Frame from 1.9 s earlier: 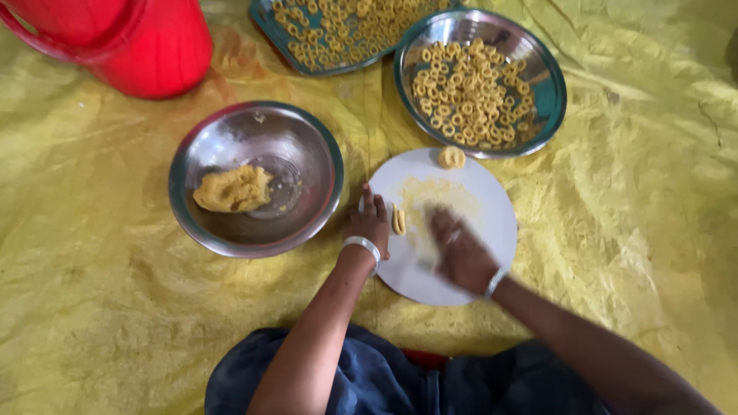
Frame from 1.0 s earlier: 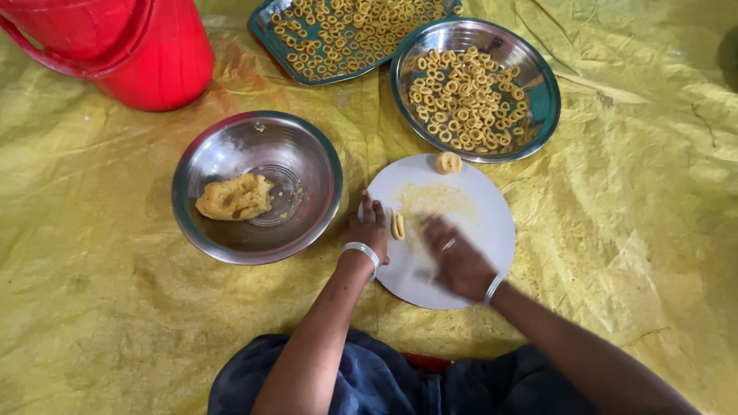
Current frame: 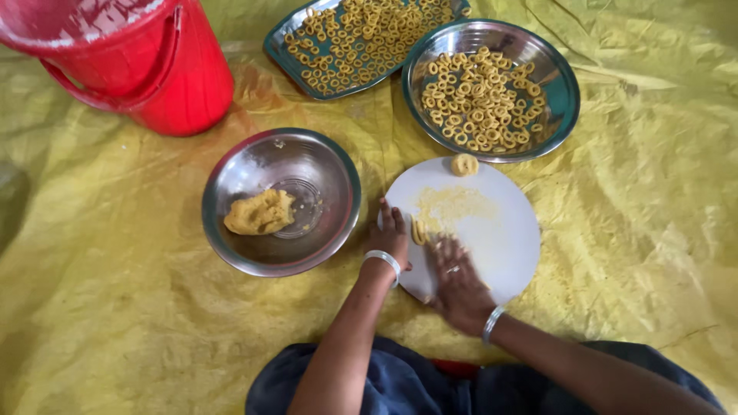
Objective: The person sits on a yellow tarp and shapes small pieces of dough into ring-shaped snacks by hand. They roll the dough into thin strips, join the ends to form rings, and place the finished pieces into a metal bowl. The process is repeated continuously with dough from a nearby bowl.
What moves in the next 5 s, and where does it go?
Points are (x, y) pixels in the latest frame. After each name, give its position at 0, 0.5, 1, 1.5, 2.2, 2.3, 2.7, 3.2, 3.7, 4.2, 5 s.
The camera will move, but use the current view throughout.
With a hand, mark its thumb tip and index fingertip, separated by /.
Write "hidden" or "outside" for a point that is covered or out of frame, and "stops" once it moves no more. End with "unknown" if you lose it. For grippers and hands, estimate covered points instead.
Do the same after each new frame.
long thin dough strip: (444, 248) (445, 251) (447, 262) (481, 253) (473, 244) (471, 257) (476, 235) (472, 241) (474, 258) (472, 243) (466, 265)
left hand: (409, 271)/(394, 209) (404, 273)/(394, 210) (402, 275)/(392, 212) (403, 275)/(393, 214) (401, 274)/(390, 213) (402, 275)/(391, 213) (404, 273)/(393, 212) (402, 272)/(391, 209) (401, 274)/(391, 211) (398, 269)/(389, 207) (402, 221)/(402, 198)
right hand: (431, 292)/(446, 240) (433, 283)/(452, 238) (472, 289)/(475, 276) (436, 286)/(452, 240) (419, 274)/(442, 231) (425, 300)/(445, 253) (437, 261)/(459, 219) (453, 268)/(478, 225) (465, 302)/(488, 257) (465, 266)/(492, 227) (453, 251)/(490, 219)

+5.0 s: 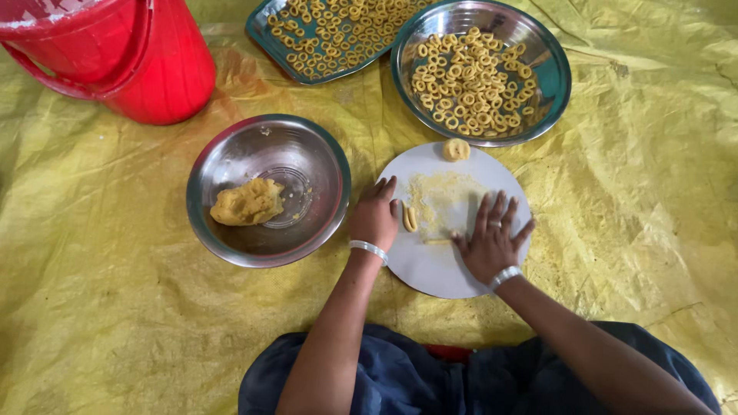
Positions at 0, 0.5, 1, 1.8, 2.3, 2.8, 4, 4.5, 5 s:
long thin dough strip: (467, 240) (467, 238) (461, 217) (465, 243) (473, 231) stops
short folded dough piece: (409, 218) (409, 210) (407, 188) (409, 176) stops
left hand: (396, 201)/(395, 178) (409, 218)/(406, 202) (398, 202)/(398, 190) (377, 197)/(381, 185) (381, 206)/(388, 193) (470, 333)/(466, 317) (523, 409)/(516, 387) (507, 394)/(504, 380) (452, 275)/(455, 273)
right hand: (453, 227)/(489, 190) (468, 234)/(496, 191) (460, 191)/(497, 157) (404, 291)/(422, 241) (427, 261)/(448, 212) (660, 339)/(707, 324) (591, 406)/(580, 338) outside (573, 164)/(556, 148)

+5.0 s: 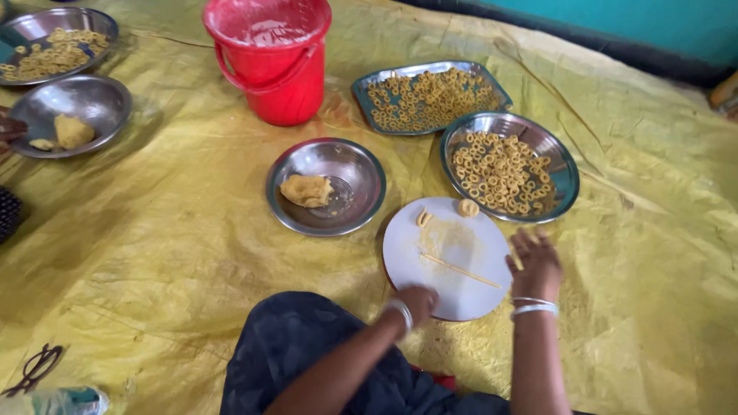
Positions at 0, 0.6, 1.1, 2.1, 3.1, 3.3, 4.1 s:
long thin dough strip: (460, 271) (464, 267) (463, 267) (451, 266) (446, 260) (449, 259) (448, 250)
left hand: (429, 310)/(432, 310) (419, 245)/(422, 241) (424, 248)/(425, 256) (426, 266)/(426, 259) (410, 247)/(414, 238) (403, 235)/(406, 227) (383, 227)/(382, 217)
right hand: (544, 241)/(536, 228) (443, 261)/(447, 240) (438, 258)/(436, 253) (469, 233)/(468, 219) (479, 267)/(479, 260) (437, 260)/(445, 243) (390, 262)/(413, 234)

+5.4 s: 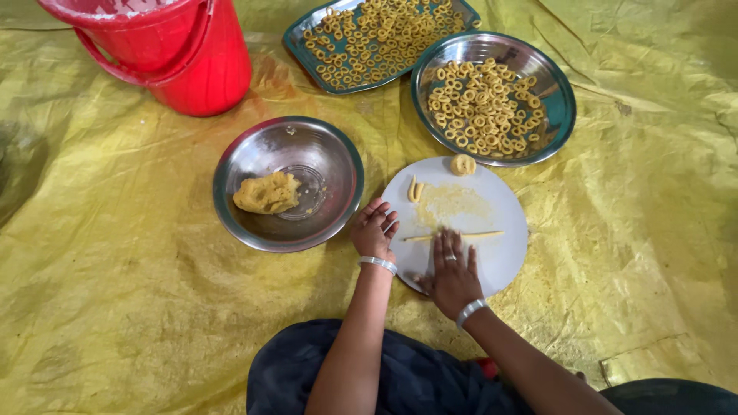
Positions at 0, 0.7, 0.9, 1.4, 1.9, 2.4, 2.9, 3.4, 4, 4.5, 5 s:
long thin dough strip: (453, 235) (446, 227) (450, 228) (453, 234) (456, 209) (451, 220) (437, 216) (434, 221) (438, 225) (437, 220) (443, 223)
left hand: (383, 210)/(379, 201) (382, 213)/(378, 203) (382, 212)/(378, 202) (383, 212)/(379, 202) (433, 219)/(434, 218) (436, 218)/(440, 214) (439, 222)/(437, 212) (434, 232)/(435, 229) (435, 235)/(433, 223) (440, 237)/(421, 211) (438, 234)/(436, 218)
right hand: (416, 274)/(441, 232) (426, 246)/(452, 210) (424, 248)/(449, 210) (422, 251)/(433, 217) (473, 195)/(476, 185) (471, 222)/(475, 213) (452, 229)/(452, 222) (445, 234)/(447, 227) (448, 234)/(454, 228) (457, 238)/(445, 228) (465, 228)/(460, 217)

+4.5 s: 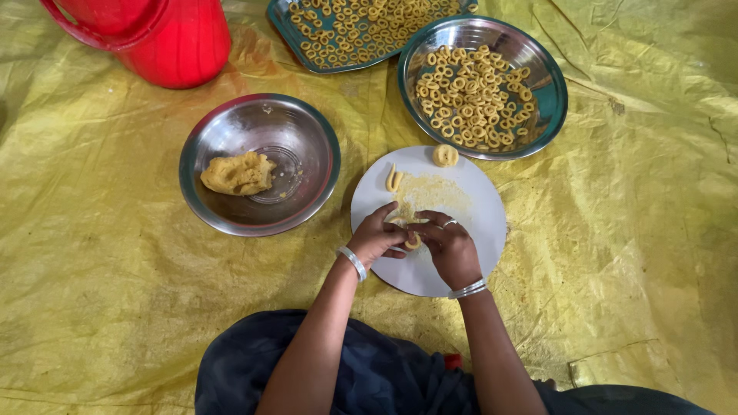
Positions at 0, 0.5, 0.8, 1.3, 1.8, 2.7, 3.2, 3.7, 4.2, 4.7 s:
long thin dough strip: (407, 216) (414, 220) (413, 220) (420, 225) (408, 229) (414, 228) (416, 221) (421, 229) (424, 216) (423, 221)
left hand: (409, 233)/(395, 204) (408, 230)/(408, 213) (408, 227)/(409, 215) (411, 236)/(415, 221) (409, 236)/(412, 217) (392, 221)/(394, 212) (393, 221)/(397, 213) (387, 231)/(389, 227) (373, 208)/(375, 196) (358, 200)/(359, 188)
right hand: (425, 236)/(412, 226) (435, 226)/(431, 214) (425, 234)/(428, 225) (430, 234)/(429, 219) (423, 242)/(421, 235) (538, 139)/(534, 135) (444, 235)/(439, 224) (458, 232)/(458, 226) (381, 240)/(406, 201) (374, 247)/(405, 211)

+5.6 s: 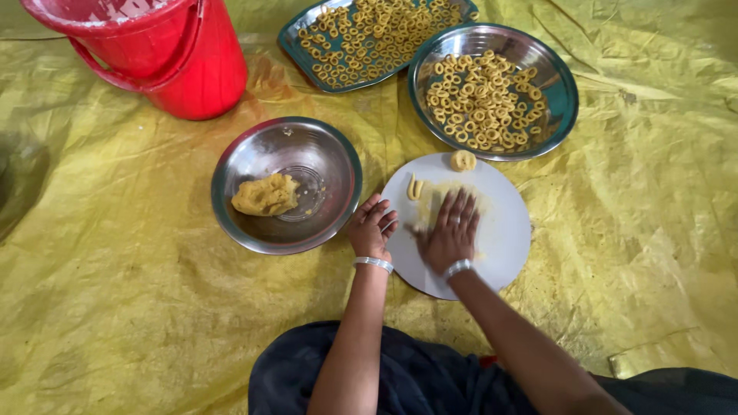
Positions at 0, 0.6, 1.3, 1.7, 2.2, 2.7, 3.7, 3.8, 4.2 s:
long thin dough strip: (447, 228) (444, 225) (440, 229) (438, 232) (449, 220) (444, 209) (447, 224) (447, 226) (438, 224)
left hand: (381, 206)/(377, 197) (383, 205)/(379, 198) (385, 208)/(381, 199) (385, 209)/(381, 200) (382, 210)/(379, 200) (384, 211)/(381, 201) (395, 214)/(393, 204) (419, 224)/(422, 219) (439, 232)/(445, 242)
right hand: (414, 225)/(458, 191) (439, 221)/(470, 182) (421, 251)/(453, 207) (434, 227)/(464, 187) (456, 182)/(489, 158) (426, 226)/(453, 192) (478, 246)/(489, 227) (477, 243)/(482, 230) (464, 240)/(465, 240)

